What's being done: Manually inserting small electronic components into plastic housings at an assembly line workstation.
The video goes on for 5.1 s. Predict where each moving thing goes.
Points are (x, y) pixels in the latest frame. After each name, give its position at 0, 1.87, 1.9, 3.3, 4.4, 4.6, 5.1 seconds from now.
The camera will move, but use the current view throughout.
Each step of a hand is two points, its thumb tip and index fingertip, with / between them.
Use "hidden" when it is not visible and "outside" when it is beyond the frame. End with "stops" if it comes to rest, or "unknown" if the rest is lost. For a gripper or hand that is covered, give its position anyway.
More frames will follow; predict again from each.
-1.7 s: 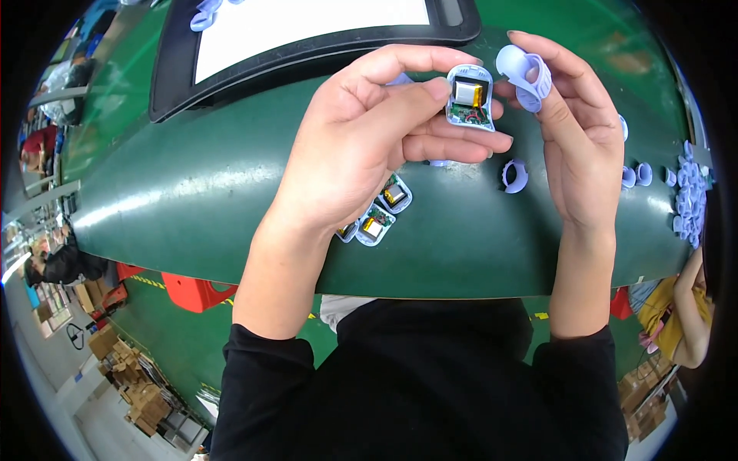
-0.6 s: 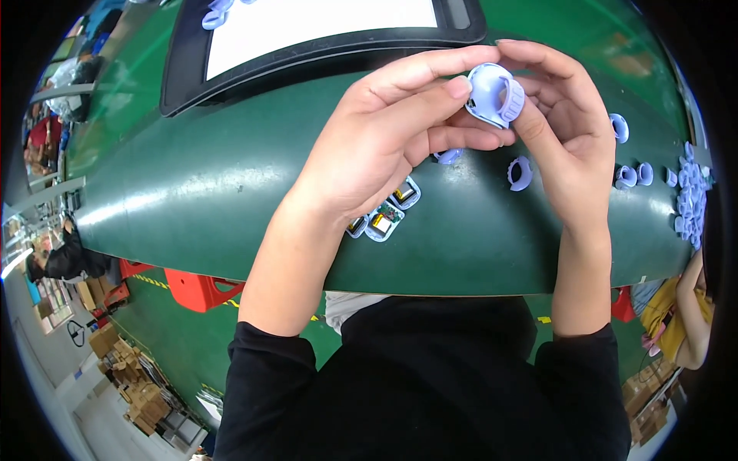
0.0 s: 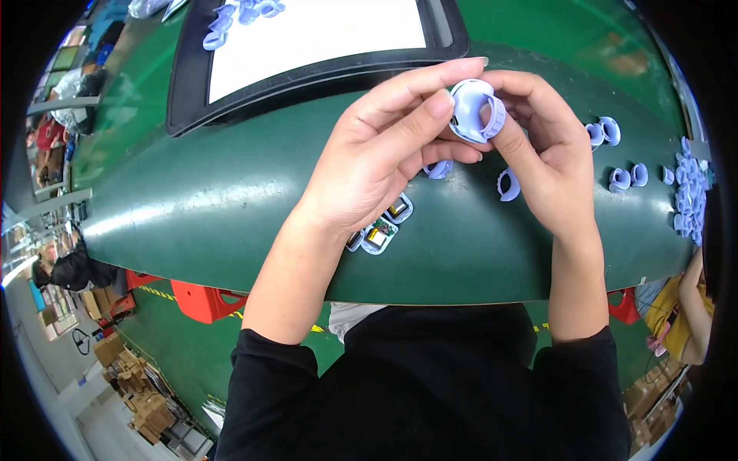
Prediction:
blue housing with circuit board and battery: (466, 115) (485, 130) (485, 128) (501, 114) (598, 123) stops
lavender ring-shaped cover: (479, 112) (490, 134) (490, 130) (503, 117) (598, 123) stops
blue housing with circuit board and battery: (398, 209) (398, 209) (398, 209) (398, 209) (398, 209) (394, 201) (417, 112)
lavender ring-shaped cover: hidden hidden hidden hidden (422, 129) (422, 129) (451, 135)
left hand: (444, 96)/(475, 67) (466, 136)/(470, 103) (467, 134)/(471, 101) (482, 119)/(495, 118) (393, 189)/(376, 169) (397, 183)/(384, 169) (415, 111)/(416, 74)
right hand: (494, 117)/(482, 75) (504, 113)/(467, 87) (506, 112)/(468, 87) (509, 119)/(478, 94) (590, 113)/(584, 98) (546, 96)/(541, 80) (461, 151)/(457, 135)

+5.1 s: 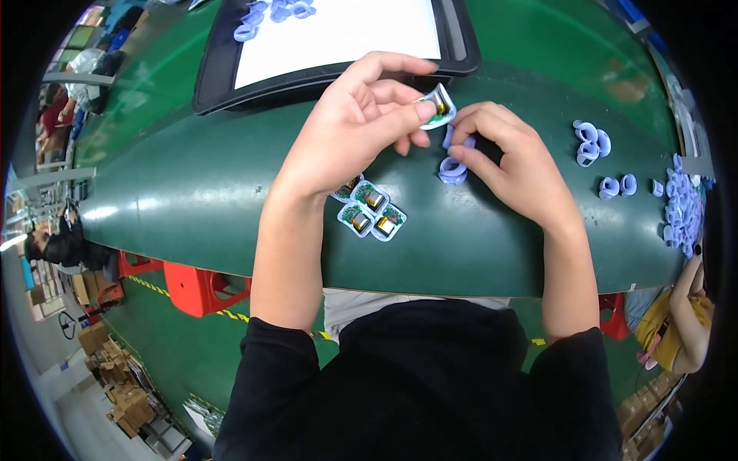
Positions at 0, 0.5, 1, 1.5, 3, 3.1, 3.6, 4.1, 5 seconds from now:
blue housing with circuit board and battery: (436, 107) (463, 115) (469, 120) (469, 125) (508, 123) (498, 118) (494, 129) (495, 126) (490, 133)
lavender ring-shaped cover: (458, 138) (508, 103) (519, 101) (494, 119) (497, 128) (483, 126) (484, 137) (495, 131) (490, 139)
left hand: (431, 110)/(433, 81) (444, 101)/(466, 89) (441, 103)/(474, 94) (448, 110)/(474, 102) (465, 139)/(472, 112) (457, 135)/(464, 104) (457, 131)/(479, 121) (472, 129)/(484, 122) (477, 143)/(494, 142)
right hand: (466, 153)/(463, 137) (516, 97)/(515, 78) (535, 110)/(523, 75) (514, 119)/(508, 81) (493, 130)/(470, 110) (490, 127)/(467, 95) (494, 131)/(468, 105) (499, 118)/(481, 121) (491, 132)/(476, 118)

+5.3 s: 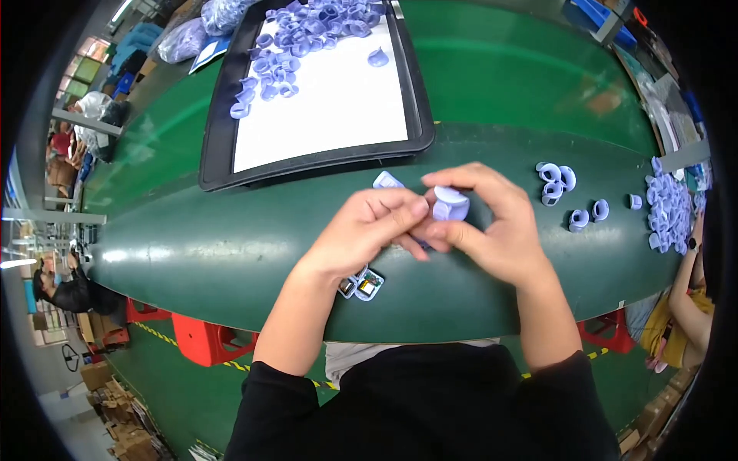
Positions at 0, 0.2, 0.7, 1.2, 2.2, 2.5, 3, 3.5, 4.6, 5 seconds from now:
blue housing with circuit board and battery: (450, 199) (499, 168) (533, 188) stops
lavender ring-shaped cover: (450, 207) (499, 170) (533, 188) stops
blue housing with circuit board and battery: (357, 270) (357, 270) (356, 267) (368, 242) (414, 205) (413, 205) (414, 209) (417, 196) (444, 207) (438, 203)
lavender ring-shaped cover: (422, 237) (422, 237) (422, 237) (450, 175) (462, 161) (457, 168) (447, 181) (427, 195) (434, 207) (423, 205)
left hand: (417, 200)/(438, 208) (375, 196)/(379, 195) (354, 262)/(351, 243) (375, 247)/(371, 224) (405, 185)/(425, 166) (403, 188)/(426, 167) (402, 192)/(426, 172) (403, 189)/(414, 171) (409, 215)/(405, 195) (397, 204)/(405, 189)
right hand: (435, 230)/(435, 181) (489, 181)/(498, 157) (454, 221)/(455, 201) (457, 180)/(463, 162) (483, 161)/(471, 127) (486, 171)/(465, 133) (479, 193)/(462, 142) (433, 224)/(434, 178) (427, 209)/(413, 204) (420, 206)/(398, 191)

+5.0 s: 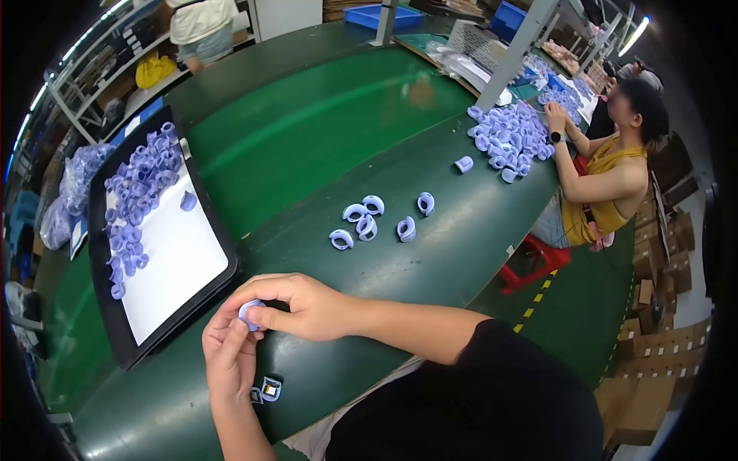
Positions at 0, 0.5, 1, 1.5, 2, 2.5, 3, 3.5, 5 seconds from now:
blue housing with circuit board and battery: (250, 312) (256, 314) (252, 302) (261, 305) (269, 308) (285, 263) (335, 238) stops
lavender ring-shaped cover: (251, 315) (258, 315) (257, 308) (264, 309) (270, 309) (285, 263) (335, 238) stops
blue housing with circuit board and battery: hidden hidden hidden hidden hidden (233, 376) (233, 373) (236, 326) (247, 317)
lavender ring-shaped cover: (235, 300) (235, 300) (235, 300) (235, 300) (235, 300) (235, 300) (235, 300) (281, 273) (276, 266)
left hand: (243, 320)/(246, 304) (265, 321)/(258, 293) (254, 306)/(266, 295) (268, 314)/(275, 292) (272, 304)/(290, 284) (231, 302)/(246, 299) (238, 370)/(228, 359) (243, 314)/(237, 302) (239, 307)/(252, 284)
right hand: (252, 315)/(234, 313) (265, 302)/(248, 301) (267, 302)/(256, 286) (266, 301)/(260, 306) (273, 290)/(263, 288) (285, 271)/(284, 247) (332, 248)/(318, 231) (283, 279)/(290, 267) (285, 261)/(269, 239)

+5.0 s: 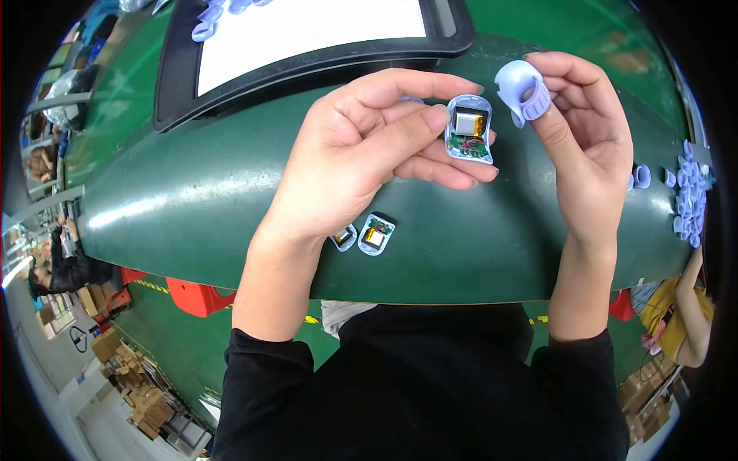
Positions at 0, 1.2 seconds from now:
lavender ring-shaped cover: (522, 92) (467, 137)
left hand: (435, 104)/(466, 86) (442, 128)/(471, 101)
right hand: (538, 98)/(531, 56) (489, 137)/(492, 90)

